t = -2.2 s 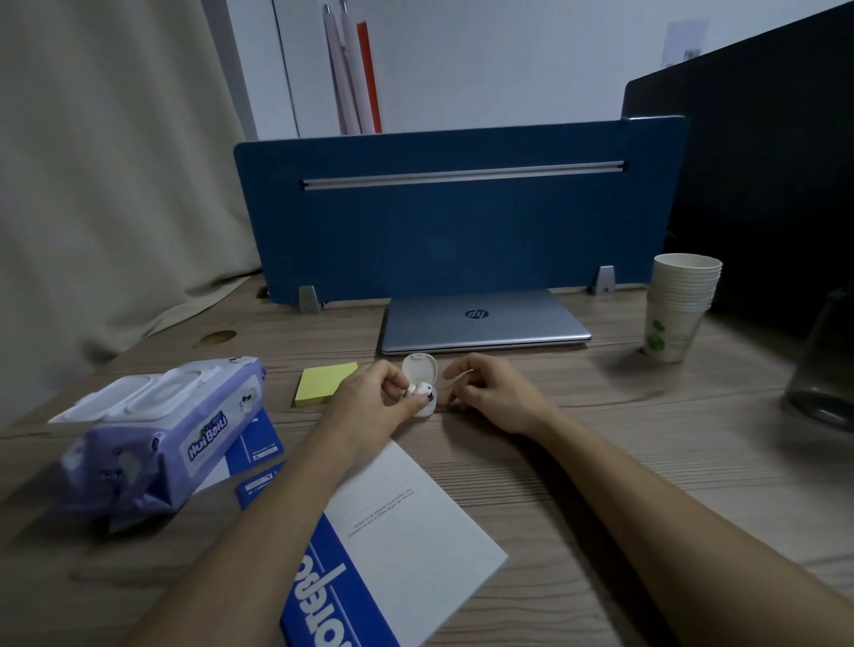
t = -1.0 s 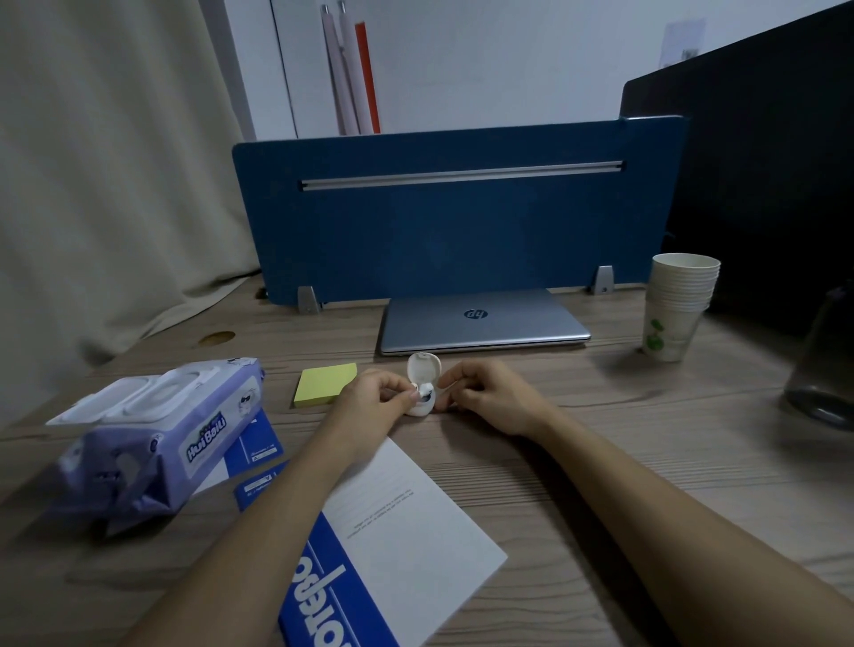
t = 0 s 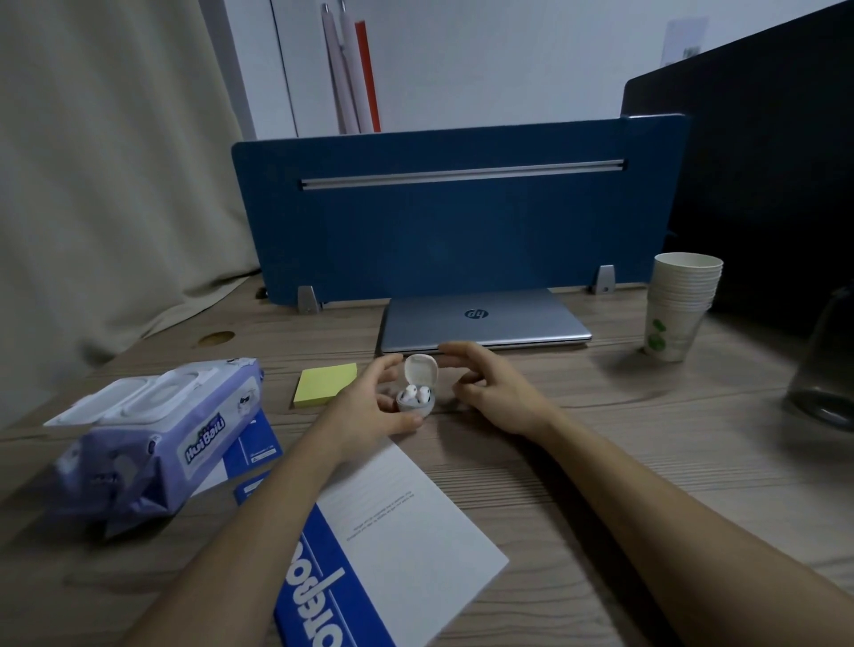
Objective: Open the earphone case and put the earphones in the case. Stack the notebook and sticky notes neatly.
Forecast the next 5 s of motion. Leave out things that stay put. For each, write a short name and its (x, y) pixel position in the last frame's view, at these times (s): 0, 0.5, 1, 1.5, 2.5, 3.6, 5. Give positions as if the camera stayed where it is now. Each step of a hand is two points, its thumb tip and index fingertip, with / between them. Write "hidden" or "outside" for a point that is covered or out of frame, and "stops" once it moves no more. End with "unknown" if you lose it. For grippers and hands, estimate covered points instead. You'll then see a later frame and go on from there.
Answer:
white round earphone case: (416, 395) (425, 398) (436, 396) (441, 392) (451, 383) stops
purple wet wipe pack: (163, 436) (163, 436) (163, 436) (163, 436) (182, 435) (12, 447) outside
blue and white notebook: (247, 450) (247, 450) (247, 450) (247, 450) (247, 450) (247, 450) (276, 389)
left hand: (423, 421)/(405, 353) (417, 412)/(410, 361) (390, 380)/(398, 356) (234, 356)/(241, 332) (214, 416)/(201, 368) (65, 456)/(59, 398) (282, 411)/(281, 389)
right hand: (461, 390)/(439, 351) (431, 398)/(425, 373) (437, 386)/(432, 368) (348, 389)/(344, 368) (321, 420)/(322, 398) (308, 436)/(312, 430) (381, 401)/(378, 402)

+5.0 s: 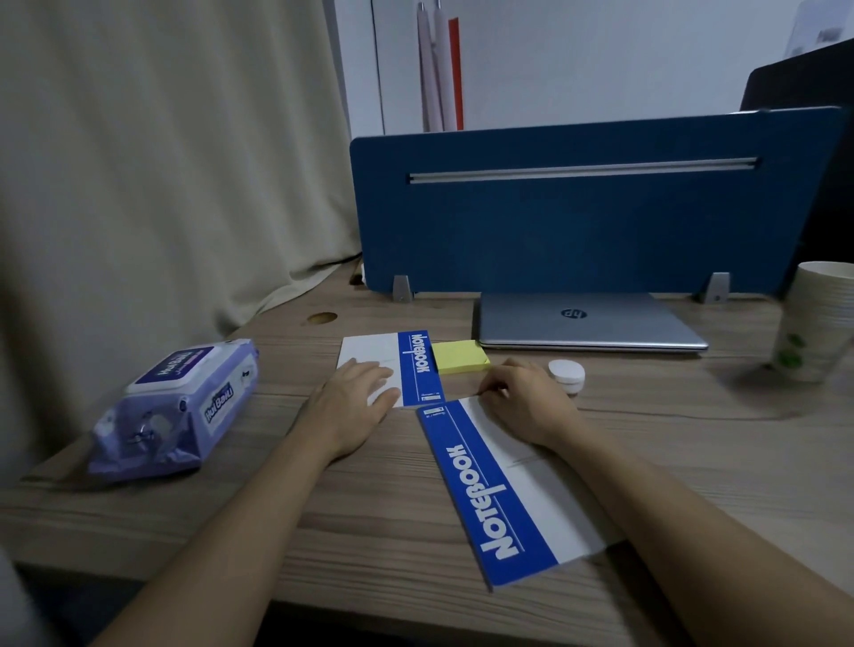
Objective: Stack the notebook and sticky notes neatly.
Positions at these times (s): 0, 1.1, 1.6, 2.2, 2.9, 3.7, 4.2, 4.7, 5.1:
blue and white notebook: (514, 483) (527, 503) (534, 490) (461, 496) (458, 377) (384, 364) (383, 368) (384, 359) (381, 355)
yellow sticky note pad: (460, 355) (460, 355) (460, 355) (460, 355) (460, 355) (460, 355) (448, 352) (443, 350) (441, 352)
left hand: (393, 388)/(389, 369) (437, 419)/(434, 403) (452, 418)/(456, 420) (430, 400)/(430, 404) (374, 351)/(406, 351) (331, 363)/(328, 354) (379, 402)/(343, 364) (356, 391)/(350, 371) (356, 396)/(344, 370)
right hand: (485, 389)/(480, 391) (482, 411)/(495, 399) (496, 379)/(511, 379) (493, 384)/(510, 408) (545, 342)/(540, 360) (444, 394)/(442, 373) (448, 376)/(444, 350) (434, 370)/(435, 336) (429, 368)/(437, 336)

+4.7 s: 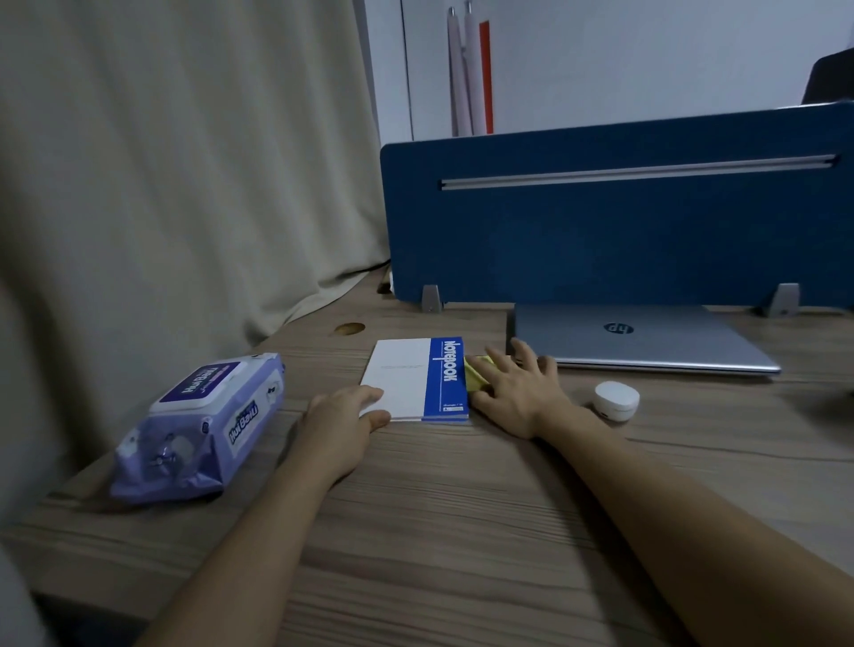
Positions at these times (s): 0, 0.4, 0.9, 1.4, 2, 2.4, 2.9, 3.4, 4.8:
blue and white notebook: (415, 379) (412, 375) (430, 364) (465, 348) (469, 337) stops
yellow sticky note pad: (480, 372) (480, 375) (520, 394) (540, 389) (541, 390) (548, 389) (551, 415) (506, 371) (481, 335)
left hand: (384, 409)/(377, 387) (384, 416)/(371, 386) (394, 392)/(393, 386) (433, 367)/(431, 365) (441, 357)/(439, 348) (442, 371)/(437, 349) (539, 458)/(521, 385) (489, 399)/(495, 360) (466, 349)/(463, 326)
right hand: (467, 389)/(467, 351) (461, 386)/(469, 351) (498, 404)/(519, 374) (520, 395)/(532, 370) (522, 396)/(525, 367) (543, 406)/(552, 364) (559, 449)/(559, 384) (518, 405)/(523, 368) (507, 349)/(509, 345)

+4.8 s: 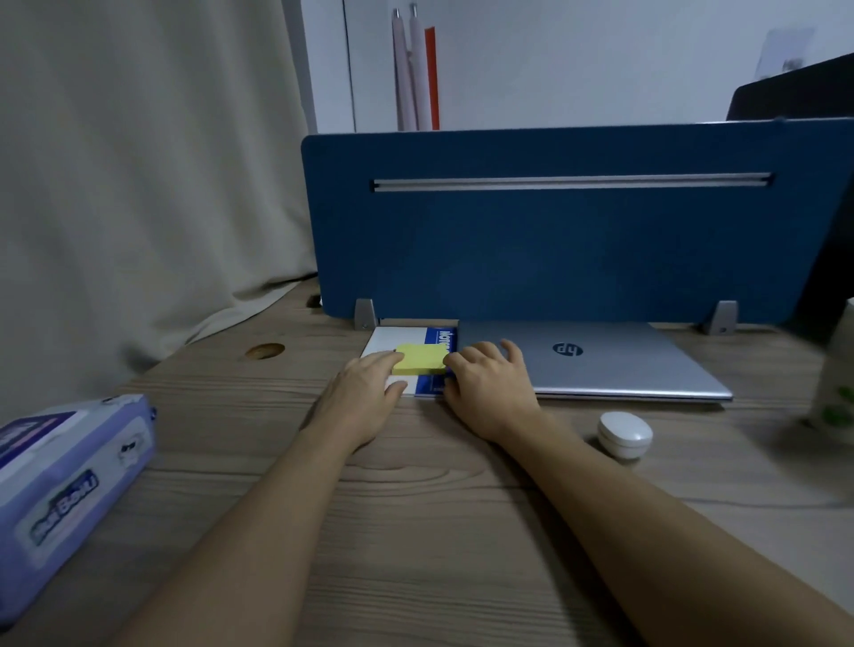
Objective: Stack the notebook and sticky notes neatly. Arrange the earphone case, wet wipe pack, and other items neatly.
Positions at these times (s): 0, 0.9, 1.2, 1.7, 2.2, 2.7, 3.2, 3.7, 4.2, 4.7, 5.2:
white round earphone case: (624, 435) (618, 441) (534, 436) (432, 386) (422, 369) stops
purple wet wipe pack: (60, 487) (60, 487) (60, 487) (60, 487) (60, 487) (60, 487) (60, 487) (60, 487) (117, 438) (257, 374) (336, 338)
left hand: (402, 376)/(398, 348) (460, 473)/(456, 423) (429, 453)/(428, 412) (382, 395)/(383, 367) (382, 390)/(383, 365) (370, 414)/(374, 382) (307, 513)/(312, 452) (102, 598)/(82, 492) (125, 512)/(82, 435) (272, 423)/(242, 366) (349, 369)/(324, 318)
right hand: (448, 377)/(451, 370) (596, 456)/(603, 429) (523, 441)/(527, 424) (431, 392)/(436, 368) (427, 373)/(426, 352) (440, 403)/(442, 374) (424, 496)/(420, 454) (316, 532)/(313, 493) (340, 468)/(352, 436) (402, 407)/(411, 383) (420, 362)/(429, 362)

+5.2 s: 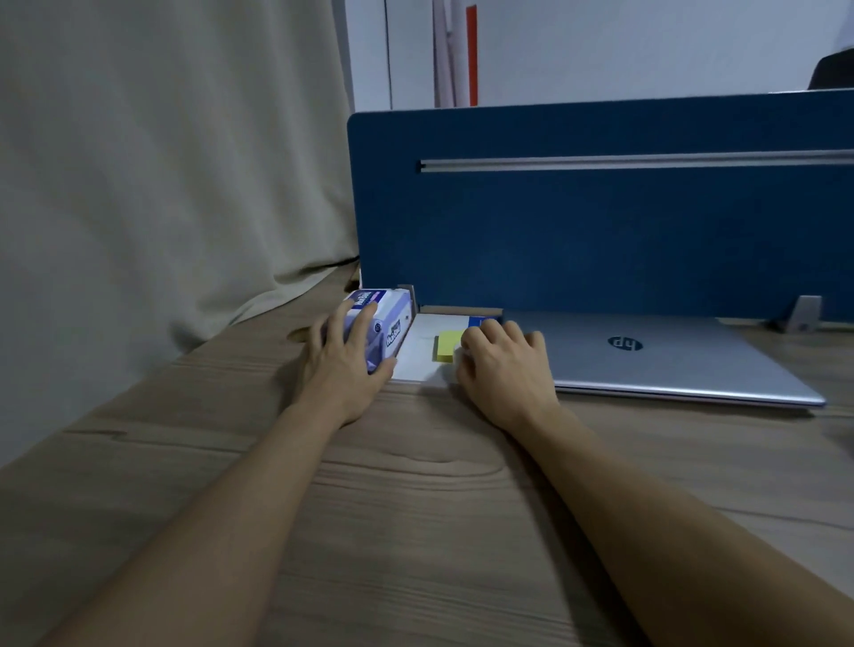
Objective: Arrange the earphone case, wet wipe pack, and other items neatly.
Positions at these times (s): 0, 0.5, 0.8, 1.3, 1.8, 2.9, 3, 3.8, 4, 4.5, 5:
stack of paper cups: outside outside outside outside outside outside outside (778, 299) (769, 294) (786, 294) (786, 294)
left hand: (391, 356)/(367, 302) (401, 344)/(378, 293) (419, 379)/(399, 320) (524, 489)/(494, 394) (822, 629)/(758, 485) (718, 384)/(691, 359) (718, 378)/(688, 360) (713, 368)/(679, 362) (716, 368)/(678, 362) (712, 370)/(684, 368) (785, 454)/(759, 412)
right hand: (467, 351)/(475, 352) (469, 351)/(478, 352) (489, 379)/(496, 372) (655, 506)/(651, 465) outside outside (831, 389)/outside (769, 343)/(779, 341) (760, 338)/(765, 338) (785, 359)/(786, 360) outside

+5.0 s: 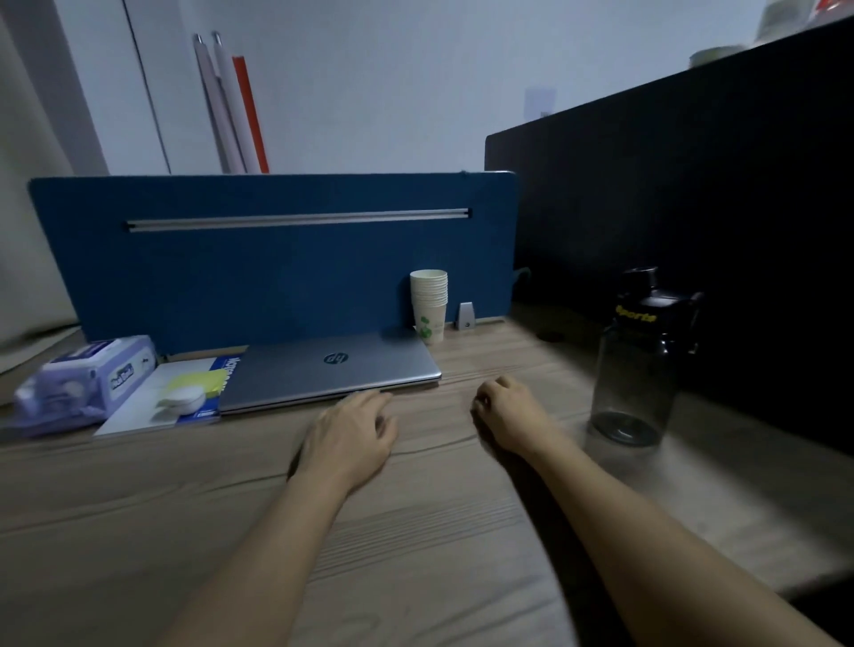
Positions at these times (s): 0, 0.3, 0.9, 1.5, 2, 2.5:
dark translucent sports bottle: (640, 363) (640, 363) (635, 362) (572, 344) (494, 314) (471, 295)
left hand: (391, 416)/(389, 391) (416, 463)/(413, 429) (430, 484)/(431, 444) (407, 428)/(405, 393) (386, 384)/(385, 365) (392, 374)/(386, 357)
right hand: (474, 398)/(479, 398) (502, 439)/(513, 416) (595, 444)/(674, 410) (547, 401)/(594, 373) (473, 364)/(505, 342) (459, 338)/(483, 325)

